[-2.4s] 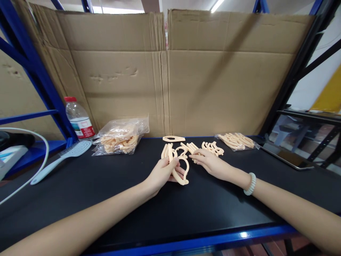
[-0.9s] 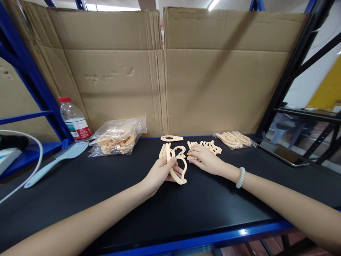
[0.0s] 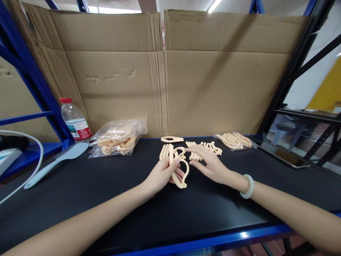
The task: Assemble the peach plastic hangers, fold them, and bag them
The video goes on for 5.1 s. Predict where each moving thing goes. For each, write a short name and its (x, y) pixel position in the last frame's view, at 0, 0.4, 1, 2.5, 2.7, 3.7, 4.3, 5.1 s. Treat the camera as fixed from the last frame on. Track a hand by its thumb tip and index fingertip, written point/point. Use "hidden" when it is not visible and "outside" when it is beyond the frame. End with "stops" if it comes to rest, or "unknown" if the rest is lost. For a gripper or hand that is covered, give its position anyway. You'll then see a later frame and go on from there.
peach plastic hanger with hook: (175, 174) (177, 171) (177, 169) (163, 190) (161, 182) (173, 173) (182, 175) (160, 148)
peach hanger hook: hidden hidden hidden hidden hidden hidden (195, 168) (204, 153)
small peach hanger end piece: hidden hidden (193, 154) (209, 147) (212, 145) (211, 150) hidden hidden
left hand: (182, 159)/(180, 166) (187, 165)/(185, 159) (185, 168)/(185, 157) (174, 160)/(174, 167) (172, 155)/(172, 163) (170, 149)/(169, 155) (187, 177)/(184, 177) (168, 157)/(172, 159)
right hand: (192, 162)/(185, 152) (192, 164)/(194, 164) (193, 154)/(189, 157) (204, 147)/(200, 150) (211, 142)/(207, 143) (187, 189)/(179, 178) (188, 184)/(192, 180) (197, 153)/(196, 157)

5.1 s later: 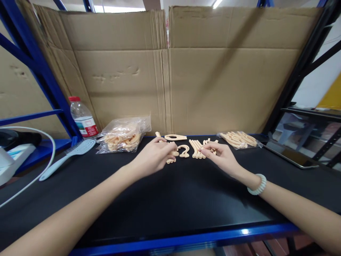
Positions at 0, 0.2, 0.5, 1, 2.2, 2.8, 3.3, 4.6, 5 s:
peach plastic hanger with hook: (164, 144) (165, 154) (162, 157) hidden (164, 149) (164, 149) (164, 149) (164, 149) hidden
peach folding plastic hanger: (176, 137) (176, 137) (176, 137) (176, 137) (176, 137) (176, 137) (175, 136) (189, 163) (182, 159)
peach hanger hook: (208, 150) (208, 150) (207, 150) (180, 149) (182, 147) stops
left hand: (173, 153)/(176, 155) (161, 153)/(167, 155) (164, 161)/(169, 158) (173, 162)/(177, 158) (180, 167)/(177, 172) (179, 169)/(176, 172) (178, 170)/(177, 172) (184, 165)/(184, 165) (174, 151)/(173, 158)
right hand: (201, 150)/(200, 154) (201, 150)/(201, 154) (199, 153)/(198, 152) (181, 157)/(178, 154) (197, 163)/(206, 167) (205, 142)/(202, 141) (181, 137)/(181, 134) (195, 157)/(193, 151) (199, 150)/(202, 152)

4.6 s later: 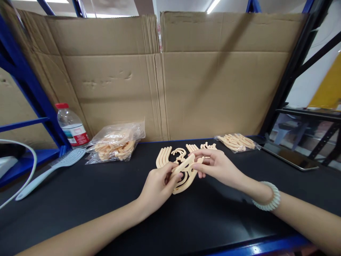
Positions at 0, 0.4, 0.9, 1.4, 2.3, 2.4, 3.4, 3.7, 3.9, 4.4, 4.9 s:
peach folding plastic hanger: (184, 174) (177, 170) (188, 166) (180, 190) (171, 200) (165, 187) (173, 186) (176, 183) (177, 176) (174, 171) (172, 174)
curved peach hanger arm: hidden hidden hidden hidden hidden hidden hidden hidden hidden (198, 168) (204, 145)
thin peach hanger extension: hidden hidden hidden hidden (232, 187) (226, 133) (213, 152) (213, 152) hidden hidden hidden
left hand: (181, 175)/(180, 175) (169, 160)/(168, 168) (185, 172)/(180, 175) (187, 176)/(187, 186) (187, 174)/(183, 189) (182, 167)/(184, 174) (176, 163)/(180, 157) (167, 151)/(182, 160) (182, 165)/(183, 171) (175, 160)/(177, 164) (174, 163)/(176, 168)
right hand: (191, 167)/(189, 159) (196, 158)/(200, 160) (195, 158)/(197, 157) (189, 173)/(188, 175) (204, 170)/(198, 177) (213, 138)/(207, 142) (191, 203)/(184, 196) (185, 194)/(186, 193) (185, 184)/(188, 183) (190, 175)/(193, 181) (200, 155)/(197, 160)

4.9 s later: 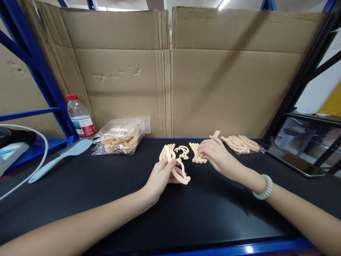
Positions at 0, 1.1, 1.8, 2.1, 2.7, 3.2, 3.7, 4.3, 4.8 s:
peach folding plastic hanger: (176, 169) (178, 170) (177, 168) (180, 167) (179, 168) (177, 176) (174, 188) (172, 193) (162, 189)
curved peach hanger arm: (209, 144) (190, 151) stops
thin peach hanger extension: hidden hidden hidden hidden (201, 166) (204, 179) (205, 186) (199, 176) (211, 150)
left hand: (178, 159)/(180, 164) (182, 160)/(181, 167) (183, 160)/(184, 159) (184, 165)/(186, 163) (178, 160)/(182, 162) (181, 168)/(184, 160) (178, 174)/(181, 176) (179, 176)/(179, 178) (178, 162)/(178, 171)
right hand: (204, 153)/(200, 157) (194, 159)/(188, 155) (188, 185)/(185, 182) (192, 173)/(185, 165) (199, 160)/(195, 151) (194, 166)/(191, 173) (189, 173)/(192, 184) (189, 175)/(195, 185) (211, 141)/(204, 144)

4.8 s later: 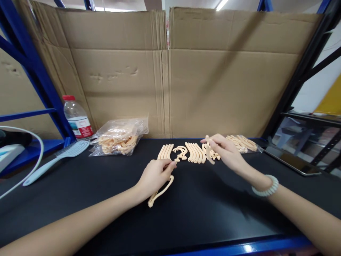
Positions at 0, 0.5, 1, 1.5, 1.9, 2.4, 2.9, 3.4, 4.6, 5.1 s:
peach folding plastic hanger: (160, 190) (169, 183) (174, 174) (174, 172) (183, 171) (181, 180) (177, 176) (155, 154) (155, 160) (154, 157)
peach hanger hook: hidden hidden hidden hidden hidden hidden (200, 178) (204, 159) (178, 154) (177, 155)
thin peach hanger extension: (209, 151) (216, 148) (215, 149) (214, 150) hidden hidden hidden hidden hidden hidden
left hand: (176, 163)/(176, 172) (175, 159)/(175, 165) (171, 151)/(166, 155) (169, 150)/(168, 148) (184, 174)/(190, 168) (187, 181)/(181, 185) (187, 181)/(183, 185) (160, 155)/(160, 159) (162, 161)/(158, 157) (107, 130)/(105, 124)
right hand: (209, 141)/(203, 144) (217, 145)/(210, 148) (199, 166)/(189, 157) (188, 185)/(190, 179) (191, 176)/(195, 174) (188, 187)/(196, 183) (186, 189)/(196, 185) (194, 161)/(196, 162) (176, 158)/(175, 156) (204, 148)/(202, 149)

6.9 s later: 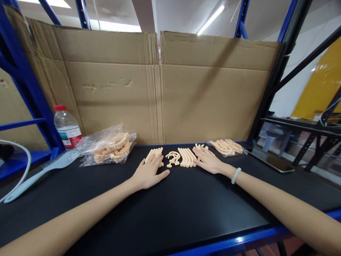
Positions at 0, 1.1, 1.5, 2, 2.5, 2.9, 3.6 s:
curved peach hanger arm: (183, 157) (180, 150) stops
peach hanger hook: (173, 158) (173, 158) (176, 157) (175, 149) stops
peach hanger hook: (171, 161) (171, 161) (172, 160) (172, 150) stops
left hand: (170, 171)/(165, 157) (163, 161)/(164, 157) (172, 168)/(177, 164) (176, 148)/(175, 147) (152, 160)/(155, 153) (150, 161)/(153, 154) (145, 160)/(151, 161)
right hand: (193, 160)/(192, 150) (183, 159)/(181, 157) (186, 154)/(185, 156) (190, 150)/(189, 154) (188, 157)/(186, 161) (188, 160)/(189, 162) (187, 156)/(191, 162)

